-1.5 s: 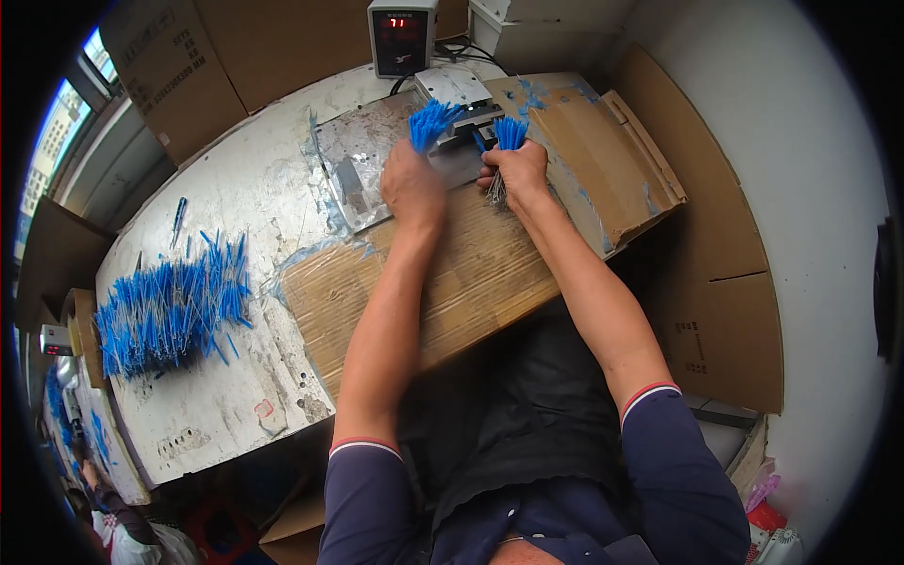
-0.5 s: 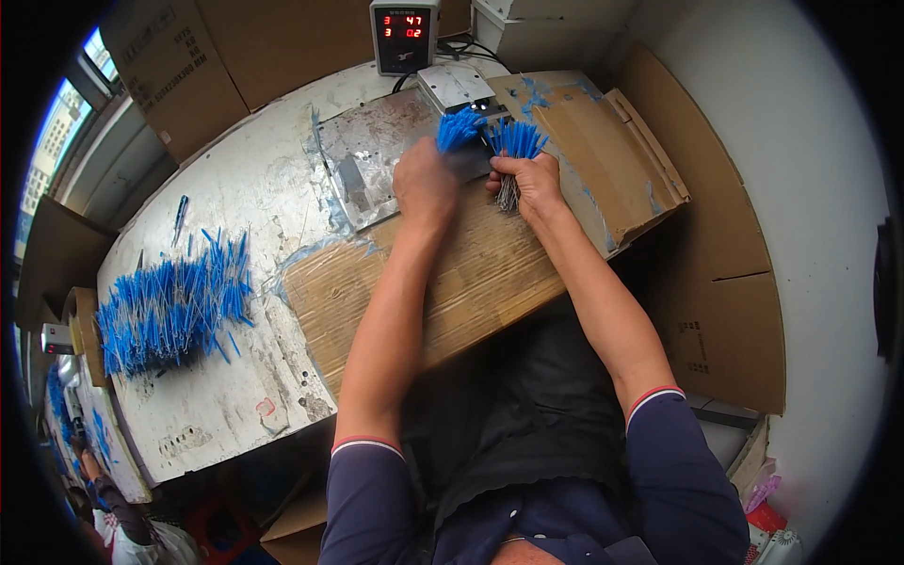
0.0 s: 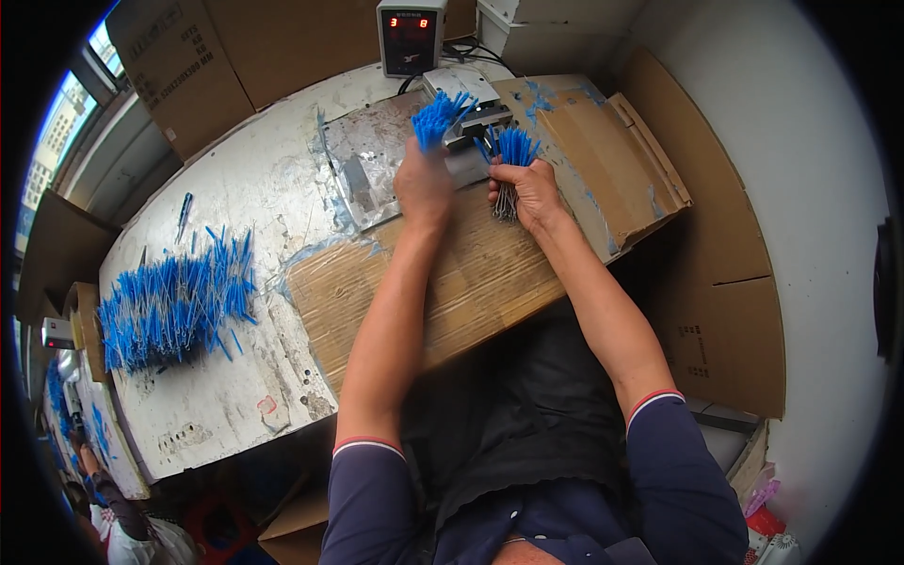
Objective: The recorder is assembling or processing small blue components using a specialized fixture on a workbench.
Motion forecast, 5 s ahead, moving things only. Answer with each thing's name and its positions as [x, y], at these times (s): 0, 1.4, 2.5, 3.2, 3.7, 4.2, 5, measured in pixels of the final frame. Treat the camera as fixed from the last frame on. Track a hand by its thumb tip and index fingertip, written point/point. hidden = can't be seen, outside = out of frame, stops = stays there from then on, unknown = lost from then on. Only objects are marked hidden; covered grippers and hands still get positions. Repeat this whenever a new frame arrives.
bundle of blue-tipped metal wires: [435, 129] [439, 132] [413, 133] [463, 142] [414, 132] [430, 126] [242, 365]
left hand: [435, 149]/[431, 145] [453, 148]/[451, 147] [426, 141]/[417, 140] [443, 163]/[440, 154] [439, 148]/[440, 151] [469, 140]/[463, 142] [281, 345]/[276, 346]

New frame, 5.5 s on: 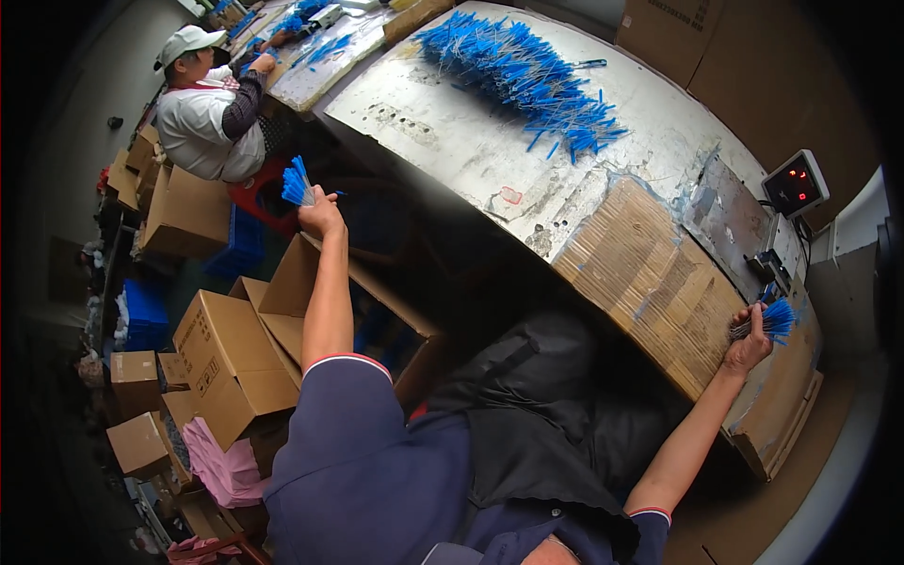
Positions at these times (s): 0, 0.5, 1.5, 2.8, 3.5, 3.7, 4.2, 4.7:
bundle of blue-tipped metal wires: [302, 189] [454, 172] [742, 220] [760, 262] [755, 238] [757, 244] [761, 260] [761, 262]
left hand: [321, 185]/[324, 188] [474, 179]/[479, 177] [749, 235]/[745, 233] [742, 264]/[748, 259] [749, 248]/[748, 240] [749, 249]/[749, 243] [744, 262]/[749, 258] [739, 263]/[749, 258]

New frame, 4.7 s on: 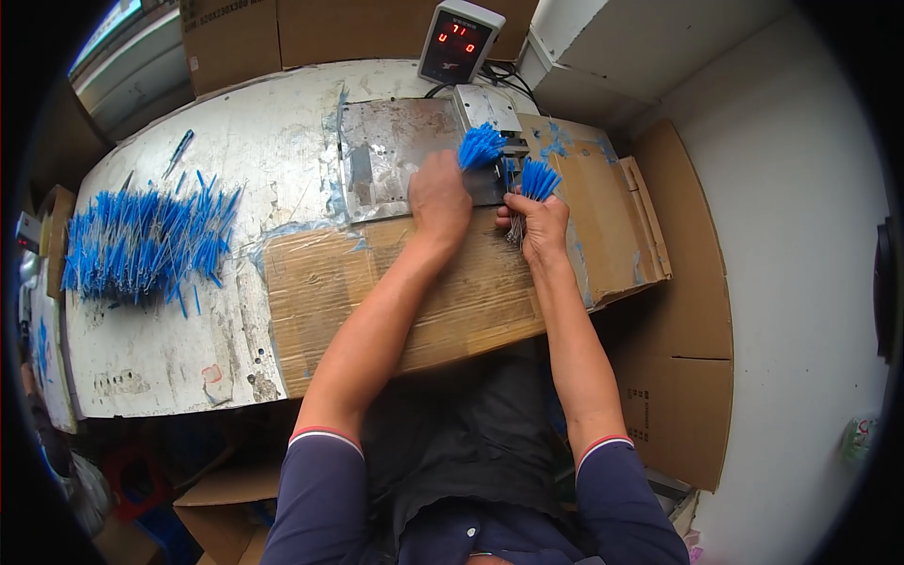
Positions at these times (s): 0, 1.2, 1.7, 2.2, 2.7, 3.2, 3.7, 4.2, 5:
bundle of blue-tipped metal wires: [473, 153] [462, 149] [475, 160] [438, 147] [453, 167] [449, 158] [452, 160] [423, 173] [416, 158]
bundle of blue-tipped metal wires: [530, 195] [529, 190] [530, 198] [525, 197] [524, 199] [521, 201] [520, 199] [545, 204] [504, 197]
left hand: [451, 177]/[457, 162] [448, 162]/[447, 157] [455, 180]/[459, 166] [442, 169]/[439, 164] [471, 179]/[467, 187] [477, 174]/[469, 170] [478, 173]/[469, 183] [458, 184]/[451, 190] [447, 168]/[446, 175]
right hand: [509, 194]/[517, 189] [508, 185]/[510, 185] [521, 202]/[514, 183] [517, 200]/[515, 181] [504, 195]/[507, 188] [503, 200]/[504, 194] [503, 199]/[503, 193] [534, 191]/[534, 188] [485, 204]/[489, 196]

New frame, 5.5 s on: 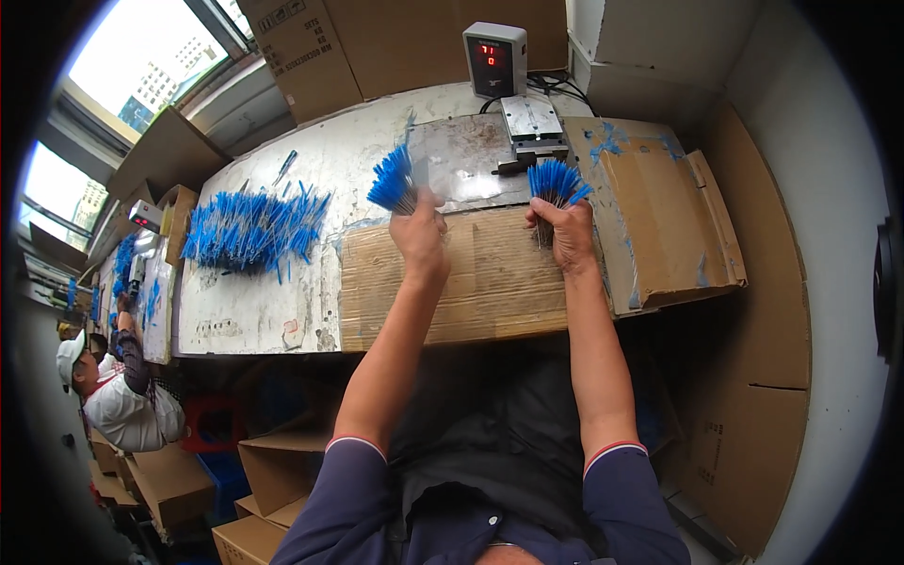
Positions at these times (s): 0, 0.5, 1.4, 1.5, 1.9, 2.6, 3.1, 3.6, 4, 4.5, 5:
bundle of blue-tipped metal wires: [397, 188] [229, 377] [249, 327] [298, 276] [445, 152] [477, 153] [508, 159] [522, 169] [503, 155] [505, 155] [511, 158]
bundle of blue-tipped metal wires: [552, 196] [573, 199] [558, 190] [570, 191] [568, 181] [569, 183] [569, 191] [571, 194] [544, 202] stops
left hand: [429, 189]/[431, 194] [245, 360]/[250, 361] [269, 321]/[273, 315] [317, 277]/[323, 271] [466, 153]/[472, 161] [482, 162]/[477, 156] [505, 173]/[499, 167] [505, 178]/[504, 176] [511, 168]/[512, 162] [509, 172]/[508, 159] [516, 176]/[514, 162]
right hand: [535, 200]/[539, 195] [551, 197]/[558, 193] [537, 195]/[541, 196] [545, 193]/[549, 194] [548, 183]/[552, 183] [550, 181]/[554, 181] [552, 190]/[559, 189] [555, 191]/[557, 189] [530, 206]/[533, 202] [537, 201]/[539, 199] [531, 207]/[536, 201]

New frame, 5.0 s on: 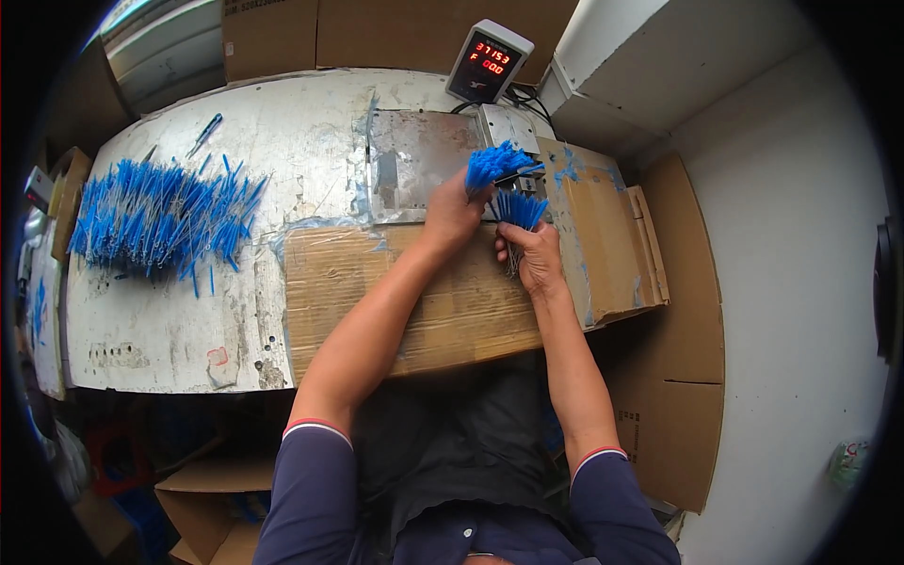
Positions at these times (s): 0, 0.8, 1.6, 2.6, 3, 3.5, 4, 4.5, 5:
bundle of blue-tipped metal wires: [487, 169] [450, 151] [479, 167] [489, 173] [474, 160] [472, 160] [489, 171] [490, 173] [462, 153]
bundle of blue-tipped metal wires: [518, 225] [539, 213] [541, 212] [540, 223] [531, 215] [533, 203] [532, 205] stops
left hand: [491, 190]/[489, 174] [464, 165]/[463, 167] [469, 175]/[465, 175] [465, 188]/[466, 180] [463, 176]/[461, 174] [461, 174]/[459, 173] [468, 183]/[469, 179] [465, 192]/[469, 181] [456, 172]/[451, 172]
right hand: [502, 224]/[505, 218] [518, 206]/[528, 206] [527, 199]/[529, 203] [522, 212]/[528, 212] [507, 209]/[518, 208] [508, 193]/[519, 194] [517, 195]/[520, 195] [513, 207]/[522, 201] [517, 207]/[523, 201]

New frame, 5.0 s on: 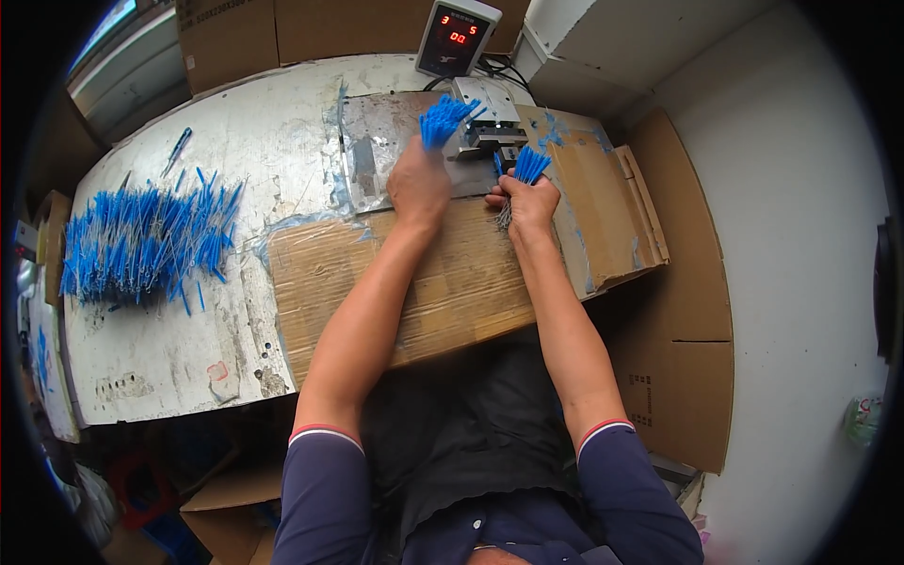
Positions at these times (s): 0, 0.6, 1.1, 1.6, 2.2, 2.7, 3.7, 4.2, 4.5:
bundle of blue-tipped metal wires: [439, 130] [457, 138] [468, 143] [436, 126] [450, 133] [462, 139] [437, 128] [437, 127] [449, 132]
left hand: [436, 150]/[431, 150] [444, 153]/[443, 153] [450, 160]/[449, 158] [436, 144]/[431, 148] [439, 146]/[436, 147] [447, 154]/[448, 153] [434, 150]/[428, 144] stops

